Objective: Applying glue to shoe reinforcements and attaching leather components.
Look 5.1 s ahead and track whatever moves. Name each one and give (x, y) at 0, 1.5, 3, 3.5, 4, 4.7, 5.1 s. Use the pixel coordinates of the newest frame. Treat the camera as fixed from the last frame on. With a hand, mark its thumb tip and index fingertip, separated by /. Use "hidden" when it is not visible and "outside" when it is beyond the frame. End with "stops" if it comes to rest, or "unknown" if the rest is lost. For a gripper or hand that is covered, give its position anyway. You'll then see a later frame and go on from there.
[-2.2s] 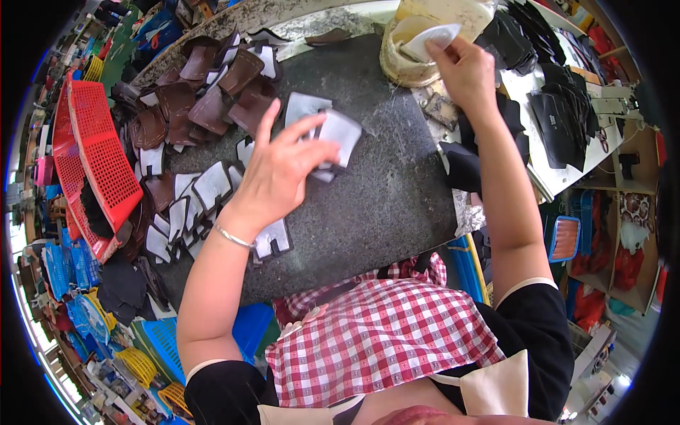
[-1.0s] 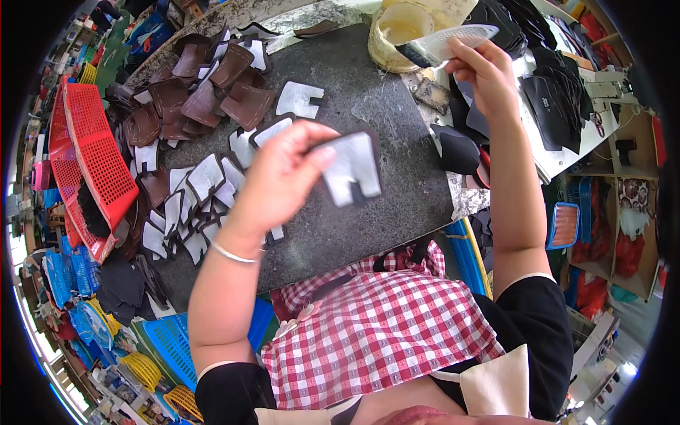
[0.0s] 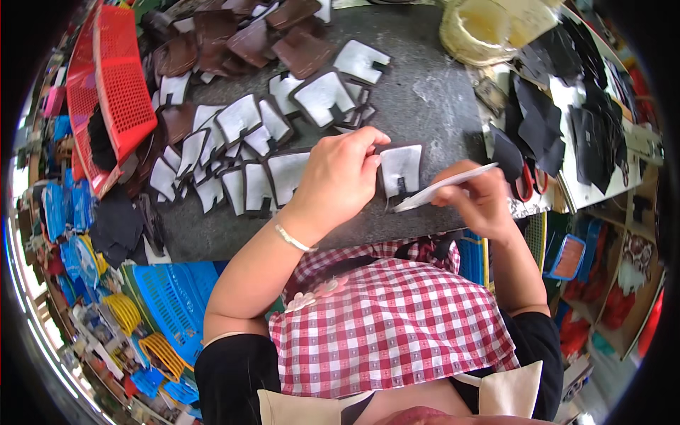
white glue brush: (444, 187) (484, 76) (504, 130) (515, 138) (493, 144) (477, 178) (500, 147)
notched white-backed leather piece: (401, 170) (218, 173) hidden hidden hidden hidden hidden
notched white-backed leather piece: (323, 99) (393, 160) (234, 163) stops
notched white-backed leather piece: hidden (335, 94) (389, 110) (406, 117) (408, 176) (360, 182) (290, 149)
left hand: (370, 156)/(375, 135) (364, 150)/(370, 133) (369, 115)/(364, 88) (387, 125)/(393, 90) (387, 160)/(389, 148) (326, 155)/(333, 139) (386, 114)/(397, 84)
right hand: (448, 183)/(442, 183) (493, 74)/(484, 77) (511, 130)/(499, 122) (526, 135)/(516, 126) (497, 145)/(489, 137) (478, 178)/(472, 170) (508, 149)/(499, 140)

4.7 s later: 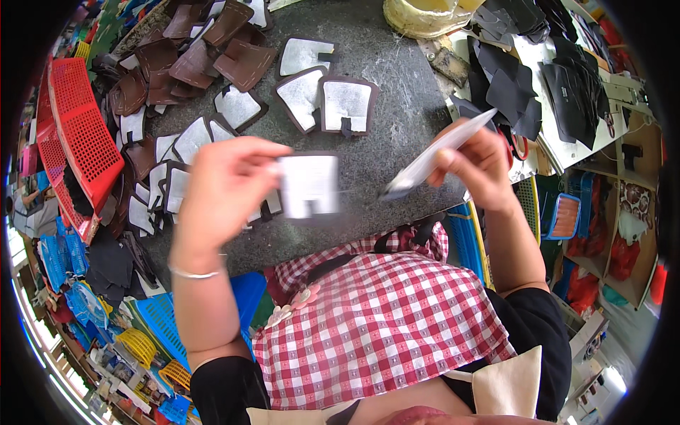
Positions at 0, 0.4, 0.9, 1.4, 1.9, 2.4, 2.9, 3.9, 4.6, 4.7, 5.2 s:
white glue brush: (438, 155) (456, 116) (417, 115) (378, 163) (427, 108) (413, 110) (385, 169) (450, 97) (407, 168) (454, 136) (470, 115)
notched white-backed leather piece: (310, 186) (233, 170) (233, 170) (233, 170) (233, 170) hidden hidden hidden hidden hidden hidden
notched white-backed leather piece: (346, 105) (350, 112) (347, 165) (350, 168) (286, 164) (217, 163) (217, 163) hidden hidden hidden hidden
notched white-backed leather piece: (302, 98) (302, 98) (302, 98) (302, 98) (302, 98) (351, 164) (346, 167) (187, 170) (187, 170) hidden hidden
notched white-backed leather piece: (306, 56) (306, 56) (306, 56) (306, 56) (306, 56) (306, 56) (306, 56) (344, 151) (309, 170) (231, 190) (212, 182)
notched white-backed leather piece: (238, 107) (238, 107) (238, 107) (238, 107) (238, 107) (238, 107) (238, 107) (238, 107) (238, 107) (238, 107) (264, 114)
notched white-backed leather piece: (244, 65) (244, 65) (244, 65) (244, 65) (244, 65) (244, 65) (244, 65) (244, 65) (244, 65) (244, 65) (261, 61)
left hand: (275, 165)/(280, 147) (330, 108)/(334, 75) (324, 143)/(327, 126) (315, 154)/(319, 145) (272, 105)/(254, 76) (323, 146)/(325, 132) (310, 154)/(316, 142) (331, 124)/(332, 113) (272, 157)/(280, 142) (202, 166)/(209, 147) (264, 109)/(243, 94)
right hand: (439, 155)/(432, 147) (465, 117)/(455, 109) (414, 121)/(409, 113) (384, 161)/(382, 154) (431, 111)/(425, 103) (411, 113)/(407, 108) (385, 172)/(382, 164) (453, 100)/(448, 93) (404, 166)/(402, 163) (447, 137)/(441, 131) (472, 114)/(465, 107)

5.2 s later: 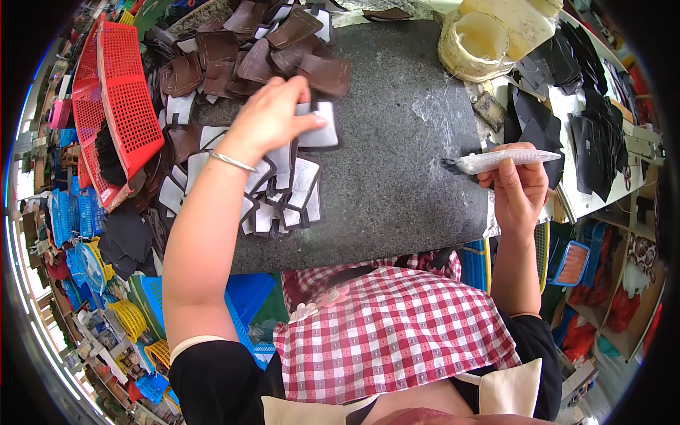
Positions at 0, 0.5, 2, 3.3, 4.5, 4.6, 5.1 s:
white glue brush: (501, 160) (522, 48) (417, 156) (503, 42) (419, 145) (441, 150) (520, 119)
notched white-backed leather piece: (258, 177) (241, 166) (241, 166) hidden hidden hidden hidden
notched white-backed leather piece: (317, 124) (372, 129) (383, 169) (254, 150) (254, 150) (254, 150) hidden
notched white-backed leather piece: (324, 74) (363, 75) (361, 71) (406, 133) (382, 142) (376, 147) (259, 155)
left hand: (316, 119)/(298, 100) (365, 126)/(375, 110) (359, 147)/(366, 134) (400, 140)/(397, 120) (345, 131)/(353, 124) (337, 137)/(348, 128) (235, 110)/(220, 68)
right hand: (504, 160)/(499, 152) (519, 54)/(519, 51) (417, 162)/(414, 154) (509, 44)/(505, 46) (424, 150)/(423, 146) (442, 150)/(442, 149) (523, 119)/(517, 110)

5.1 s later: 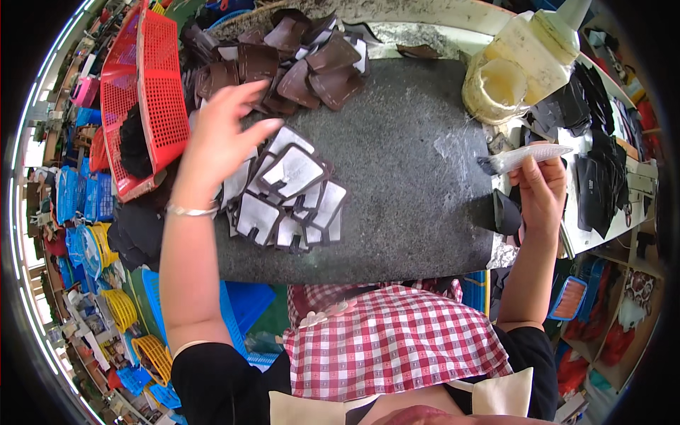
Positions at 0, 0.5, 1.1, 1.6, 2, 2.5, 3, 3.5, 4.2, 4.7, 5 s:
white glue brush: (523, 158) (534, 176) (541, 131) (497, 79) (508, 99) (424, 204) (523, 149) (498, 79) (532, 105) (520, 194) (510, 201)
notched white-backed leather piece: hidden hidden (395, 157) (410, 213) (392, 222) (399, 221) (351, 197) (290, 168) stops
notched white-backed leather piece: hidden hidden hidden (402, 156) (402, 156) (402, 156) (402, 156) (413, 148) (417, 212) (410, 204) (407, 221)
stack of white-backed leather pieces: hidden (298, 20) (307, 35) stops
left hand: (270, 126)/(260, 84) (375, 90)/(366, 53) (422, 174)/(428, 136) (408, 225)/(416, 194) (381, 216)/(383, 184) (373, 211)/(373, 193) (365, 164)/(346, 143) (405, 163)/(406, 144) (413, 216)/(404, 203) (395, 218)/(396, 186) (395, 208)/(394, 187)
right hand: (526, 159)/(521, 150) (536, 176)/(532, 169) (538, 134)/(534, 129) (494, 80)/(499, 79) (512, 103)/(507, 101) (432, 203)/(425, 199) (516, 151)/(514, 145) (495, 84)/(500, 82) (537, 109)/(532, 107) (531, 192)/(524, 185) (523, 199)/(516, 190)

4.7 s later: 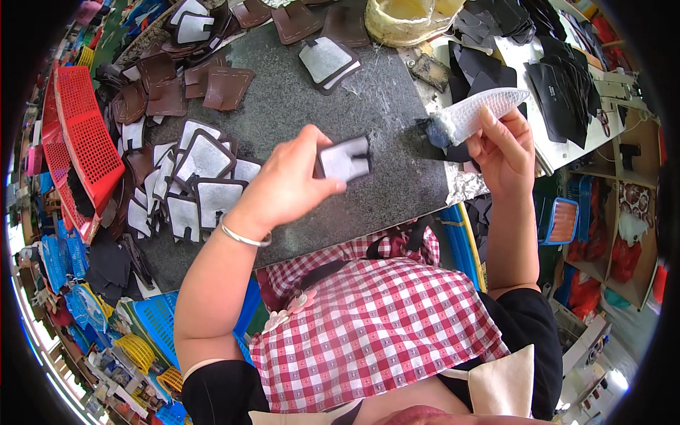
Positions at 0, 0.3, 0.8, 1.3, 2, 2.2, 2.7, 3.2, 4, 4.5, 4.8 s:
white glue brush: (475, 116) (462, 126) (372, 147) (446, 103) (418, 0) outside (454, 15) (481, 111) (382, 137) (408, 156) (456, 103)
notched white-backed leather piece: (344, 159) (345, 180) (346, 176) (259, 185) (225, 205) (225, 205) (225, 205) (225, 205) (225, 205) hidden hidden
notched white-backed leather piece: (324, 60) (324, 60) (324, 60) (324, 60) (304, 72) (310, 86) (357, 153) (353, 174) (346, 168) (311, 179) (290, 179)
left hand: (334, 179)/(325, 145) (331, 169)/(324, 145) (311, 162)/(316, 150) (221, 164)/(233, 144) (292, 76)/(316, 42) (301, 91)/(294, 48) (354, 167)/(338, 136) (361, 189)/(349, 166) (316, 166)/(314, 152) (272, 179)/(279, 158) (285, 113)/(270, 77)
right hand: (488, 110)/(477, 104) (478, 119)/(467, 111) (377, 146)/(370, 144) (436, 106)/(429, 101) (414, 3)/(420, 5) outside/(429, 1) (467, 17)/(460, 21) (501, 109)/(489, 105) (381, 141)/(375, 135) (407, 156)/(401, 152) (461, 105)/(450, 97)

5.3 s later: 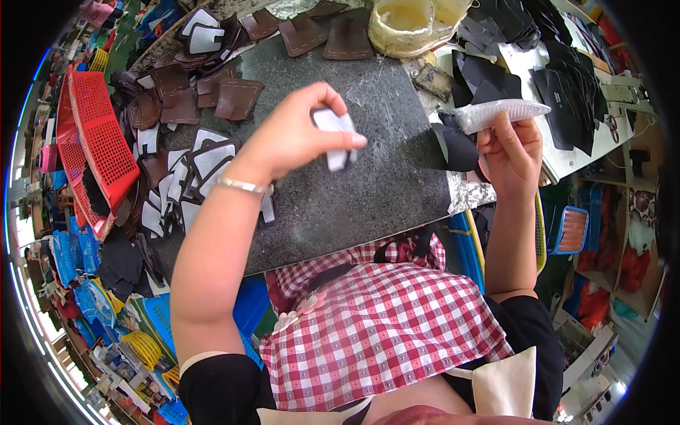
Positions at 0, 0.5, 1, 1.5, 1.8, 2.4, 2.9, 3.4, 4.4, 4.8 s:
white glue brush: (493, 114) (469, 121) (367, 141) (460, 81) (436, 8) (442, 15) (433, 106) (374, 144) (430, 14) (444, 20)
notched white-backed leather piece: (267, 189) (228, 190) (228, 190) (228, 190) (228, 190) (228, 190) (228, 190) (228, 190) hidden hidden
notched white-backed leather piece: (335, 136) (348, 170) (348, 166) (202, 190) (190, 200) (190, 200) (190, 200) (190, 200) hidden hidden
notched white-backed leather piece: (238, 99) (238, 99) (238, 99) (238, 99) (243, 97) (360, 160) (348, 170) (352, 169) (232, 187) (232, 187)
notched white-backed leather piece: (212, 89) (212, 89) (212, 89) (212, 89) (212, 89) (212, 89) (212, 89) (212, 89) (200, 70) (370, 162)
left hand: (355, 144)/(339, 113) (337, 169)/(331, 144) (317, 162)/(317, 149) (183, 193)/(180, 165) (260, 94)/(226, 72) (372, 170)/(359, 124) (341, 173)/(328, 149) (320, 166)/(320, 148) (228, 90)/(215, 82) (363, 169)/(358, 141)
right hand: (501, 117)/(493, 110) (478, 121)/(468, 115) (375, 141)/(369, 137) (460, 82)/(454, 79) (436, 11)/(443, 5) (441, 10)/(438, 12) (441, 103)/(432, 100) (374, 148)/(370, 143) (429, 15)/(435, 17) (447, 16)/(443, 18)

